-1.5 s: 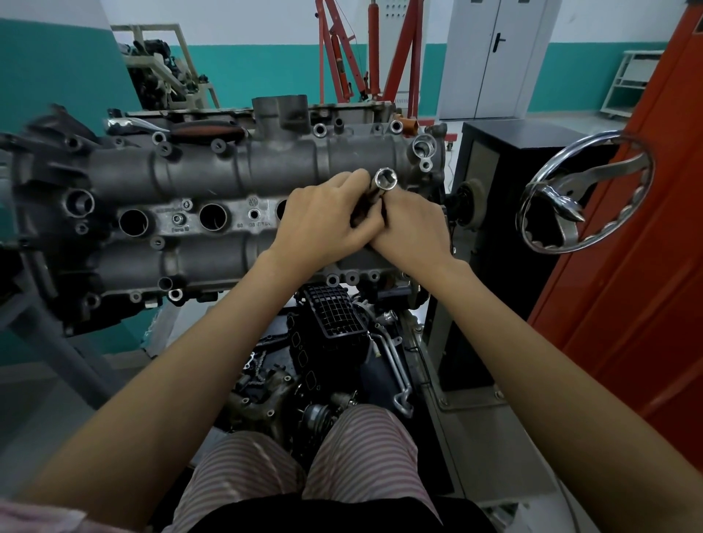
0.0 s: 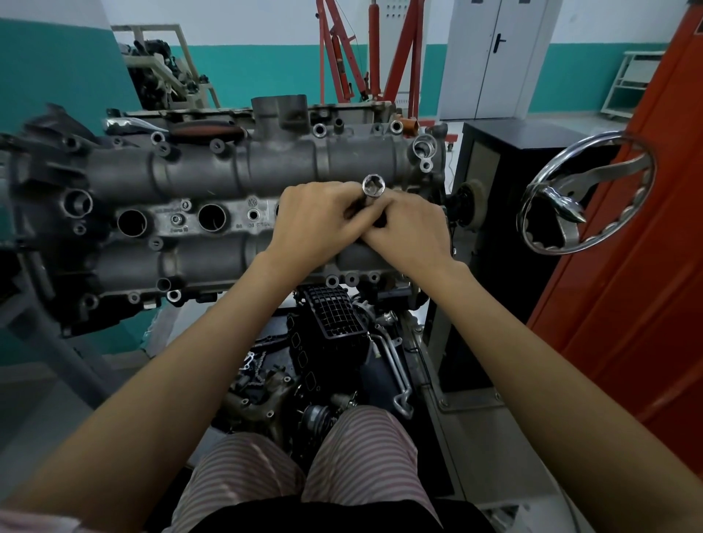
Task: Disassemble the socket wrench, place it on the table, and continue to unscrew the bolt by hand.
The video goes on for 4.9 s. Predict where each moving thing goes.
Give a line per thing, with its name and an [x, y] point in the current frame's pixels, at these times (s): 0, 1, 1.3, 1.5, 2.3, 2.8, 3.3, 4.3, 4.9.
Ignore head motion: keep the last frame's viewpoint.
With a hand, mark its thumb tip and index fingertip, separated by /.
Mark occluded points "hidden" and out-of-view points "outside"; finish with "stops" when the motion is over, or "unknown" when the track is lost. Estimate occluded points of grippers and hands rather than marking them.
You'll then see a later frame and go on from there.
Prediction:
left hand: [382, 193]/[348, 215] [383, 194]/[354, 203] [379, 195]/[350, 215] [384, 197]/[354, 199] [387, 196]/[352, 208] [381, 198]/[355, 201] [380, 197]/[354, 199] [381, 195]/[352, 212] [384, 194]/[349, 210]

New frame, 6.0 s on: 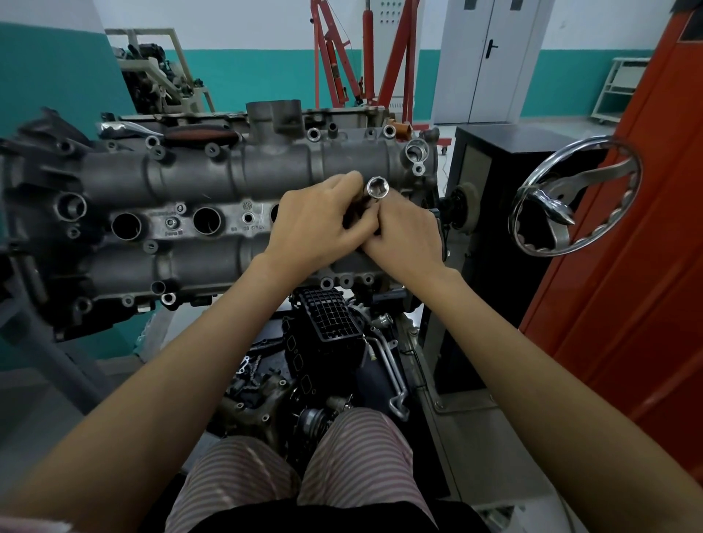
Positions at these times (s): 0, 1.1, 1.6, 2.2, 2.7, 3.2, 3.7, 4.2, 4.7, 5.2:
left hand: [378, 198]/[350, 206] [379, 197]/[336, 223] [381, 199]/[345, 215] [378, 201]/[347, 206] [374, 201]/[349, 202] [374, 196]/[353, 209] [375, 196]/[346, 223] [381, 198]/[341, 218] stops

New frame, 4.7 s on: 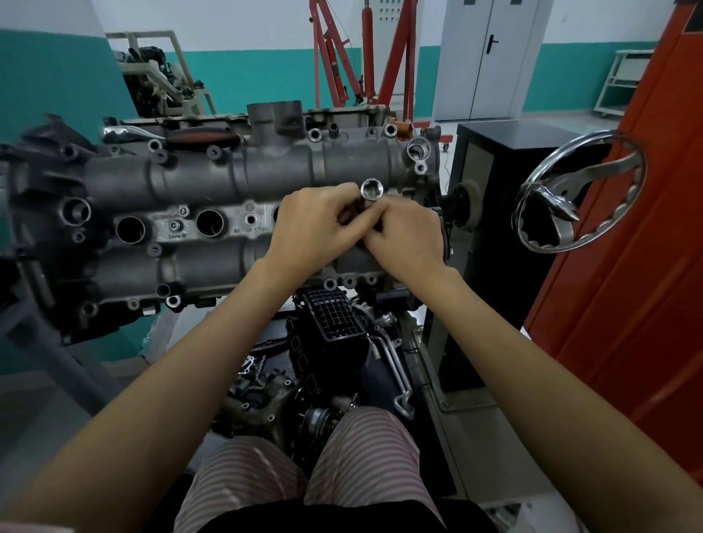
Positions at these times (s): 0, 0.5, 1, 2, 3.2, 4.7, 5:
left hand: [381, 198]/[344, 218] [381, 200]/[346, 216] [383, 196]/[344, 216] [382, 199]/[349, 214] [379, 203]/[350, 205] [375, 201]/[349, 208] [380, 199]/[347, 211]

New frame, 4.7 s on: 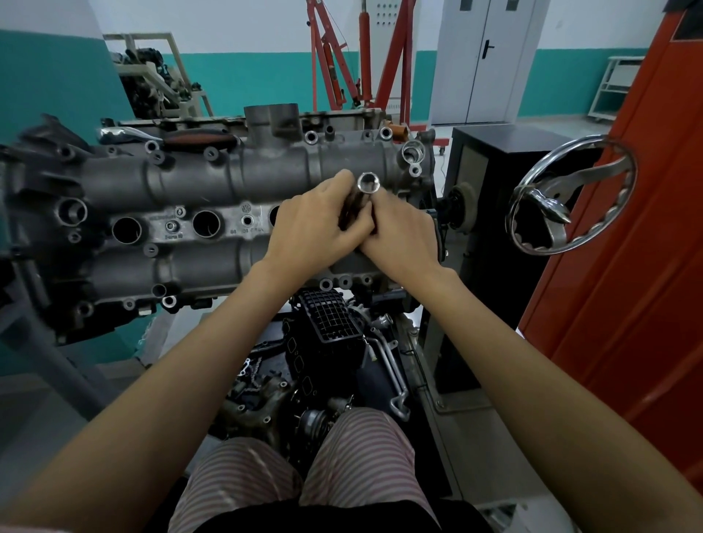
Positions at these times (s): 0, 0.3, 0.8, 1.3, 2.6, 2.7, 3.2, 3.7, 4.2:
left hand: [370, 202]/[345, 209] [376, 201]/[343, 212] [374, 201]/[343, 208] [374, 202]/[346, 206] [375, 199]/[345, 210] [371, 199]/[349, 204] [370, 198]/[350, 215] [372, 200]/[342, 217] [372, 198]/[335, 225]

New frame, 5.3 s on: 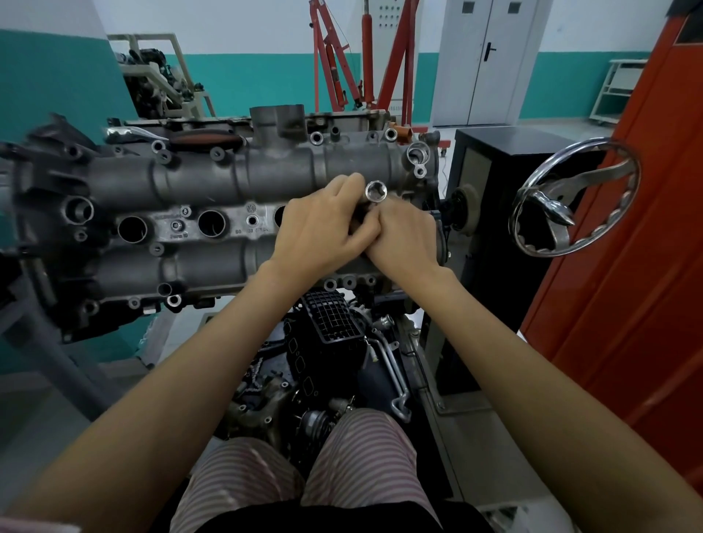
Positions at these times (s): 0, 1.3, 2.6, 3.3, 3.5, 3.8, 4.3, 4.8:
left hand: [377, 202]/[356, 205] [380, 200]/[353, 216] [380, 188]/[346, 210] [372, 196]/[346, 210] [390, 190]/[349, 222] [387, 184]/[347, 219] stops

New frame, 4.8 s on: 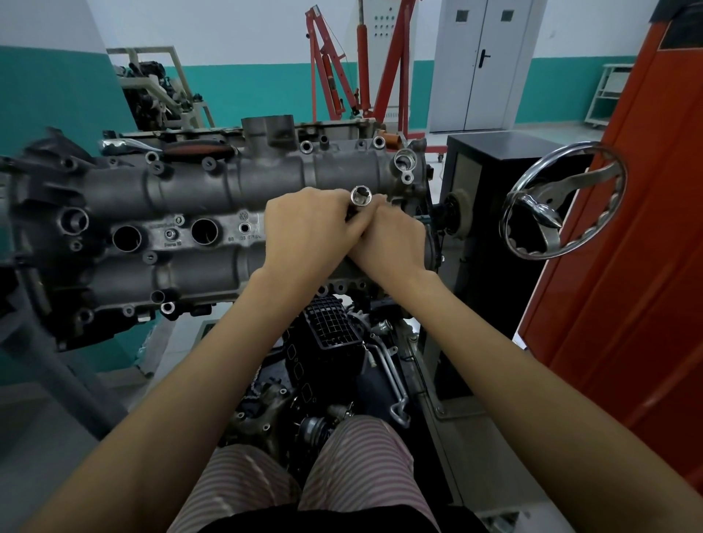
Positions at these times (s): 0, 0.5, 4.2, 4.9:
left hand: [375, 196]/[331, 229] [372, 197]/[333, 226] [370, 221]/[375, 177] [376, 201]/[334, 220]
right hand: [350, 215]/[362, 224] [345, 215]/[359, 214] [391, 212]/[373, 202] [347, 217]/[358, 225]

